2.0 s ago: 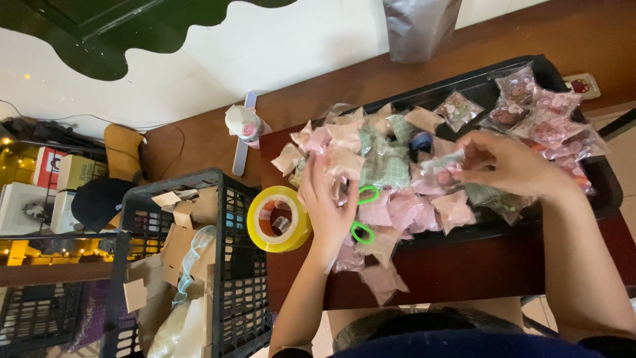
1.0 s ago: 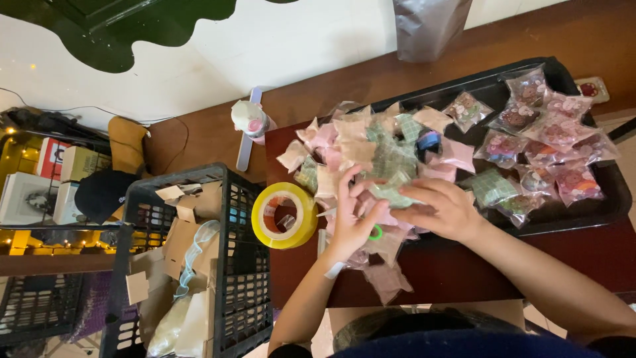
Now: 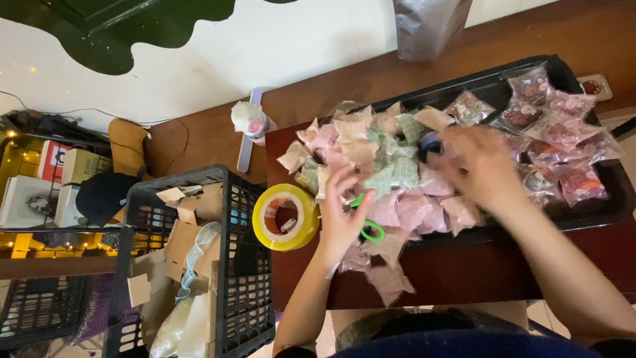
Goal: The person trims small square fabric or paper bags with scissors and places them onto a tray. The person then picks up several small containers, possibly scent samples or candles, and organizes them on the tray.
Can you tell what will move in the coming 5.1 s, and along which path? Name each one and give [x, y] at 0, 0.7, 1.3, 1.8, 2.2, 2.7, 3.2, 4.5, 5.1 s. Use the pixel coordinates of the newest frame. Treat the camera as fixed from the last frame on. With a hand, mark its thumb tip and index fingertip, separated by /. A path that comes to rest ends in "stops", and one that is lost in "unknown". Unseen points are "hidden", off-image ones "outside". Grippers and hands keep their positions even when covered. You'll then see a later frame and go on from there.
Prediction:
green checked packet: [380, 182] [358, 178] stops
beige packet: [433, 117] [440, 121] [379, 176] [376, 180] [386, 153] stops
beige packet with clear patterned side: [469, 108] [469, 108] [469, 108] [469, 108] [469, 108] [462, 112] [407, 158] [378, 181] [378, 179]
left hand: [372, 196]/[346, 167] [351, 178]/[335, 157] [375, 209]/[346, 172] [374, 203]/[343, 171] [368, 198]/[344, 183] [367, 198]/[345, 185] [370, 194]/[369, 192] [388, 202]/[383, 190] [377, 197]/[366, 176]
right hand: [438, 160]/[442, 138] [446, 125]/[436, 116] [403, 191]/[389, 186] [401, 197]/[399, 189] [419, 170]/[414, 153] [460, 124]/[470, 92] [420, 155]/[401, 146] [394, 201]/[389, 197] [397, 205]/[395, 202]

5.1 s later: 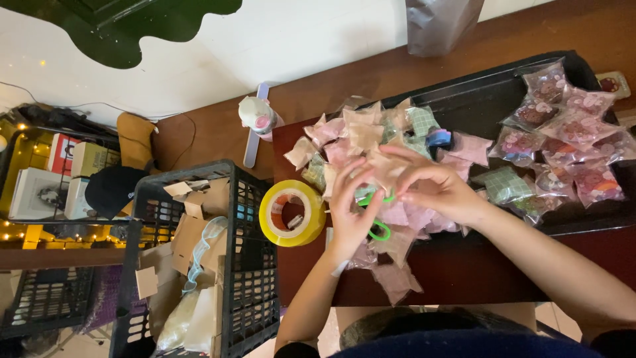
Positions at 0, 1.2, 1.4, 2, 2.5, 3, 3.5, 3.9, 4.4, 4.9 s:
beige packet with clear patterned side: [386, 173] [392, 180] [399, 175] [471, 105] stops
pink packet: [470, 149] [470, 149] [470, 149] [470, 149] [470, 136] [369, 163] [373, 159] stops
left hand: [383, 192]/[373, 171] [394, 202]/[384, 187] [397, 201]/[385, 185] [396, 201]/[394, 187] [374, 199]/[378, 188] [301, 227]/[286, 209] [286, 221]/[284, 214] [288, 232]/[278, 223] [251, 229]/[258, 226] [301, 225]/[293, 221]
right hand: [404, 200]/[402, 198] [401, 186]/[401, 148] [400, 191]/[393, 164] [468, 130]/[476, 106] [481, 137]/[482, 121] [381, 182]/[375, 168] [314, 219]/[308, 208] [287, 226]/[286, 214] [298, 228]/[290, 211] [320, 214]/[311, 200]

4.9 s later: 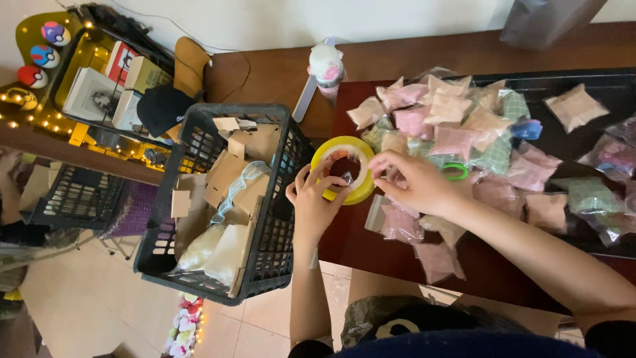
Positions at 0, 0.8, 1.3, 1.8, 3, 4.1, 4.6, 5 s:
beige packet with clear patterned side: [575, 107] [575, 107] [575, 107] [575, 107] [568, 111] [555, 113] [481, 157] [476, 153]
yellow tape roll: [343, 170] [345, 169] [344, 167] [341, 168] [362, 174] stops
left hand: [349, 192]/[342, 185] [332, 185]/[339, 185] [346, 195]/[351, 187] [332, 188]/[317, 175] [438, 159]/[432, 142] [470, 166]/[470, 141] [471, 176]/[465, 139] [472, 173]/[460, 137]
right hand: [376, 184]/[370, 168] [400, 199]/[393, 184] [361, 186]/[363, 180] [364, 182]/[369, 174] [584, 121]/[588, 120] [571, 131]/[612, 94] [514, 165]/[554, 134] [529, 163]/[553, 142]

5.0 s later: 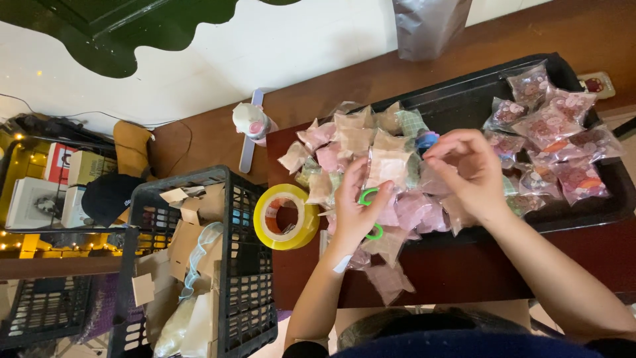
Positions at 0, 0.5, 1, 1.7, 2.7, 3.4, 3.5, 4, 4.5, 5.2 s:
beige packet with clear patterned side: [389, 167] [345, 146] [355, 139] [355, 139] [355, 139] [355, 139] [355, 139] [355, 139] hidden hidden
beige packet with colorful contents: [505, 146] [493, 143] [482, 141] [415, 164] [388, 171] [394, 175] [396, 177] [478, 133] [472, 134] [472, 134]
left hand: [389, 186]/[371, 157] [343, 164]/[324, 146] [341, 162]/[316, 144] [383, 181]/[372, 158] [395, 184]/[379, 172] [398, 191]/[381, 176] [398, 192]/[382, 177] [361, 174]/[340, 149] [278, 222]/[277, 211] [285, 227]/[282, 217]
right hand: [433, 164]/[443, 143] [474, 176]/[470, 124] [479, 156]/[477, 98] [434, 180]/[423, 123] [410, 181]/[416, 150] [410, 185]/[452, 132] [410, 188]/[419, 149] [482, 128]/[503, 99] [404, 185]/[402, 158] [320, 218]/[307, 209]

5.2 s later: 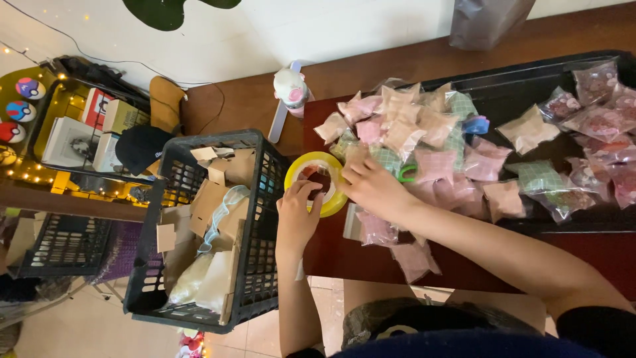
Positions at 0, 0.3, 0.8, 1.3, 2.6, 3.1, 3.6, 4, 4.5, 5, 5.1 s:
green checked packet: [538, 177] [538, 177] [538, 177] [538, 177] [512, 148] [508, 147] [508, 146] [506, 144] [538, 134] [536, 160] [536, 160]
left hand: [321, 197]/[319, 187] [322, 196]/[320, 186] [424, 172]/[424, 158] [534, 192]/[530, 144] [493, 165]/[496, 128] [492, 163]/[495, 129] [484, 160]/[493, 130] [490, 152]/[489, 127] [491, 158]/[494, 124] [500, 155]/[509, 133] [499, 151]/[509, 130]
right hand: [357, 193]/[345, 183] [359, 189]/[350, 184] [486, 157]/[489, 141] [552, 119]/[559, 116] [534, 145]/[543, 146] [522, 149]/[531, 147] [528, 157]/[519, 152] [531, 147]/[521, 141] [554, 131]/[555, 115] [537, 147]/[560, 131] [529, 153]/[538, 131]

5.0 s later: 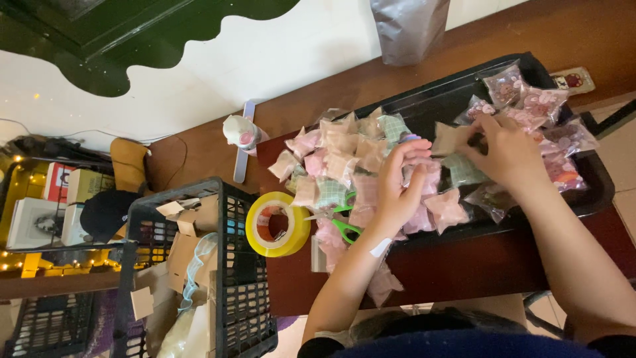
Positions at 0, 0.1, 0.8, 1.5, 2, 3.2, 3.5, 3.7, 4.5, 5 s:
beige packet with colorful contents: [451, 138] [446, 139] [429, 135] [429, 135] [429, 135] [429, 135] [429, 135] [429, 135] [429, 135] hidden
green packet with clear patterned side: [478, 109] [478, 109] [478, 109] [478, 109] [478, 109] [478, 109] [478, 109] [478, 109] [467, 111] [436, 129]
left hand: [423, 166]/[424, 146] [420, 163]/[422, 143] [334, 144]/[343, 134] [277, 237]/[273, 231] [270, 232]/[268, 227] [326, 207]/[322, 184] [360, 195]/[354, 160] [373, 190]/[371, 159] [373, 187]/[341, 151] [370, 184]/[347, 153]
right hand: [462, 148]/[476, 130] [456, 154]/[458, 134] [383, 201]/[377, 191] [288, 232]/[287, 224] [285, 227]/[287, 224] [339, 195]/[337, 186] [368, 181]/[370, 170] [382, 173]/[387, 158] [464, 129]/[482, 79] [452, 128]/[446, 101]

